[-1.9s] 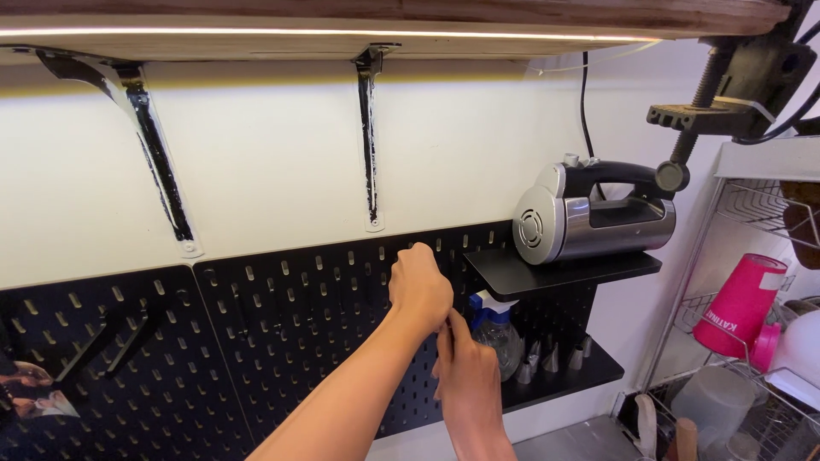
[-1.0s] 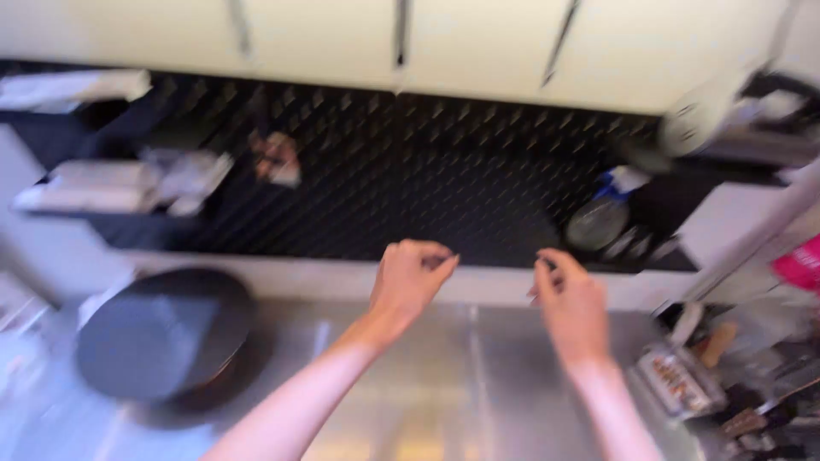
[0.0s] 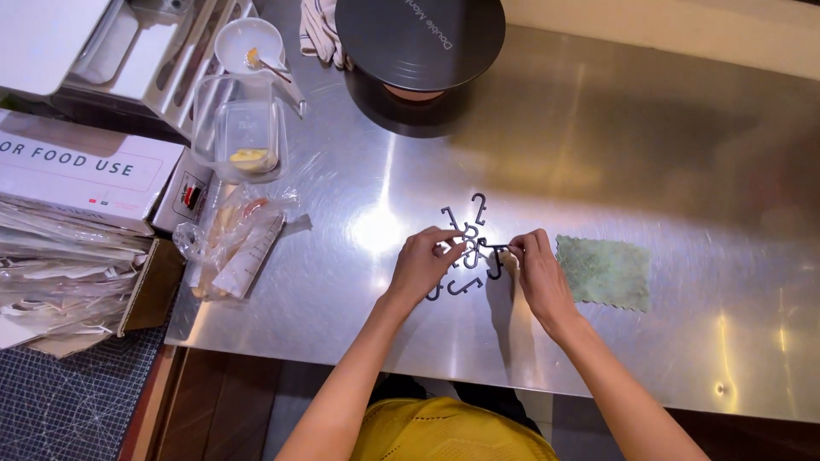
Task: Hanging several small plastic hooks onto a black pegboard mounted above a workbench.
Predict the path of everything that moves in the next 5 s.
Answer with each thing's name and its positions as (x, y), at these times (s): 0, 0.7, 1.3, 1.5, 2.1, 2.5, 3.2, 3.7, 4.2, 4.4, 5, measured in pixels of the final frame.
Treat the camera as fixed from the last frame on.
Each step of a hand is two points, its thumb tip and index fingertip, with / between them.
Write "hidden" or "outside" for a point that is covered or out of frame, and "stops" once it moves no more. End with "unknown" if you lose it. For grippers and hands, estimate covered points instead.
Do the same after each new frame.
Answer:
small black plastic hook: (464, 287) (425, 245) (486, 206) (573, 140) outside outside outside outside stops
small black plastic hook: (496, 246) (514, 234) (531, 223) (629, 143) outside outside outside stops
small black plastic hook: hidden hidden hidden hidden hidden hidden hidden hidden hidden (448, 289) (419, 268)
left hand: (463, 246)/(461, 235) (415, 240)/(416, 239) (494, 216)/(481, 213) (577, 154)/(557, 159) outside outside outside outside (505, 202)/(501, 204) (451, 244)/(452, 243) (455, 266)/(453, 255)
right hand: (510, 248)/(514, 252) (461, 292)/(465, 288) (532, 231)/(536, 225) (635, 153)/(626, 154) outside outside outside outside (524, 261)/(523, 250) (509, 267)/(508, 266) (453, 249)/(457, 251)

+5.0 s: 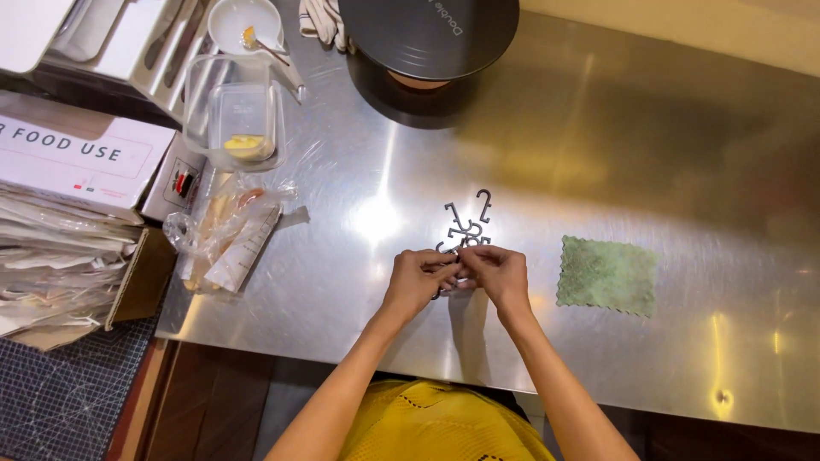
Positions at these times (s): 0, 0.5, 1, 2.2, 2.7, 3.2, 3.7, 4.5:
small black plastic hook: (422, 269) (399, 250) (454, 232) outside outside outside outside outside
small black plastic hook: hidden (449, 275) (499, 249) outside outside outside outside outside
left hand: (459, 268)/(457, 256) (419, 261)/(411, 257) (464, 257)/(461, 245) outside outside outside outside (533, 191)/(536, 199)
right hand: (458, 250)/(461, 251) (445, 294)/(448, 290) (505, 262)/(512, 257) outside outside outside outside (565, 242)/(558, 241)

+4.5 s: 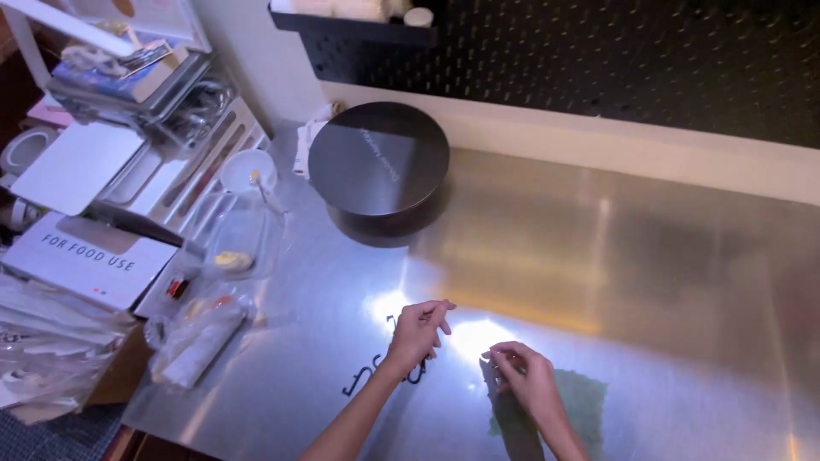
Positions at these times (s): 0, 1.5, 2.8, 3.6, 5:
small black plastic hook: hidden (354, 371) (373, 335) (704, 137) outside
small black plastic hook: hidden (379, 346) (387, 352) (730, 172) outside
left hand: (446, 302)/(458, 309) (368, 379)/(370, 369) (374, 339)/(377, 329) (720, 164)/(697, 173) outside
right hand: (494, 352)/(490, 351) (380, 353)/(387, 350) (399, 349)/(407, 338) (745, 173)/(734, 179) outside

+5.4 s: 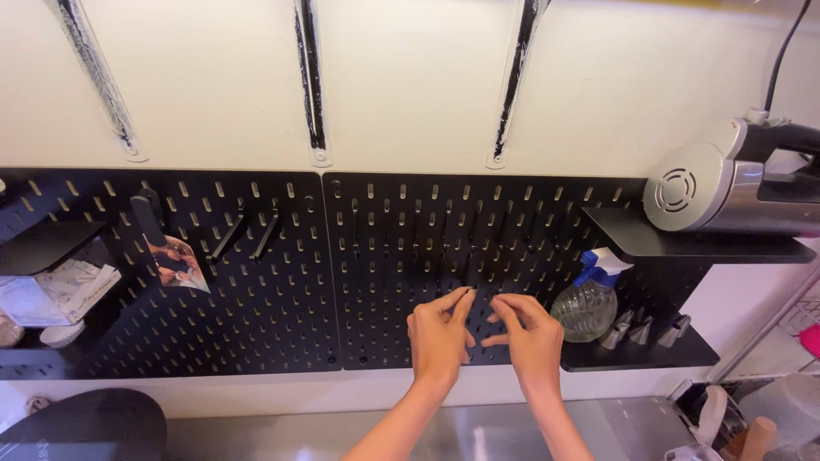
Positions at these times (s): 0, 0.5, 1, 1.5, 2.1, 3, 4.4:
small black plastic hook: (493, 295) (503, 276) (503, 267) (492, 276) hidden hidden hidden
left hand: (470, 295)/(476, 289) (471, 306)/(472, 288) (472, 322)/(468, 286) (473, 335)/(460, 295) outside outside outside
right hand: (498, 306)/(488, 303) (509, 284)/(499, 288) (505, 277)/(496, 288) (493, 295)/(488, 288) outside outside outside

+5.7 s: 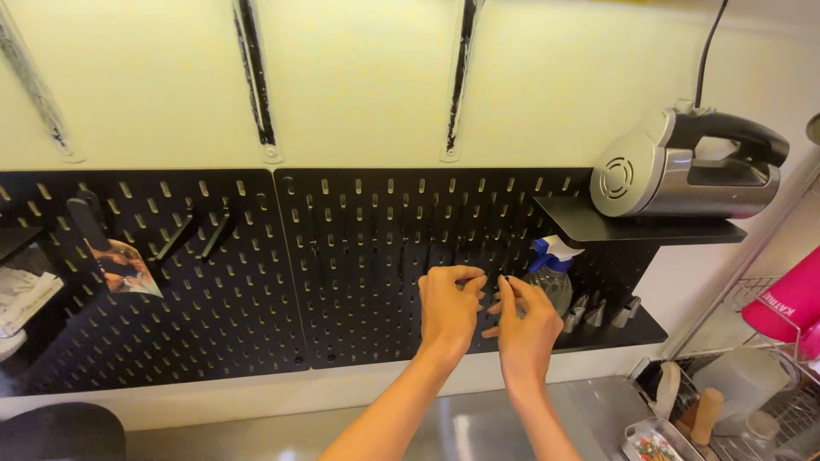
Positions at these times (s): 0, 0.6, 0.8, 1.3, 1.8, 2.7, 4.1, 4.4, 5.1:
left hand: (476, 280)/(489, 284) (475, 277)/(484, 273) (476, 283)/(480, 271) (467, 346)/(459, 309) outside outside outside outside outside
right hand: (503, 287)/(498, 279) (503, 277)/(489, 295) (498, 286)/(490, 278) (478, 320)/(493, 292) outside outside outside unknown

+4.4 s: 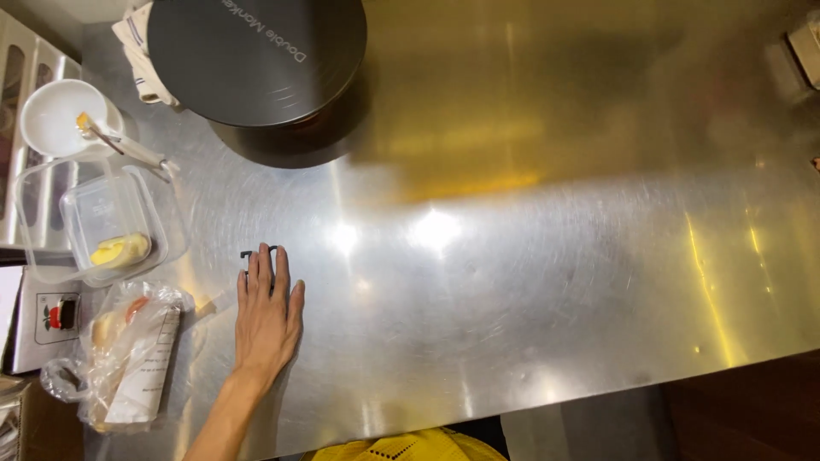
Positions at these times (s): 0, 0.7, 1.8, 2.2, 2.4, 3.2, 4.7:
green cloth: (509, 294) (273, 395) (463, 313) (475, 300) (490, 335) (466, 300) (466, 311)
small black plastic hook: (273, 251) (217, 248) (322, 271) (322, 271) (322, 271) (322, 271) (340, 267)
small black plastic hook: (246, 257) (185, 261) (281, 282) stops
small black plastic hook: hidden hidden (299, 292) (299, 292) (299, 292) (299, 292) (322, 313)
left hand: (302, 285)/(284, 249) (240, 281)/(229, 248) (437, 328)/(422, 298) (466, 339)/(451, 324) (447, 345)/(433, 324) (442, 338)/(445, 316) (316, 311)/(325, 298)

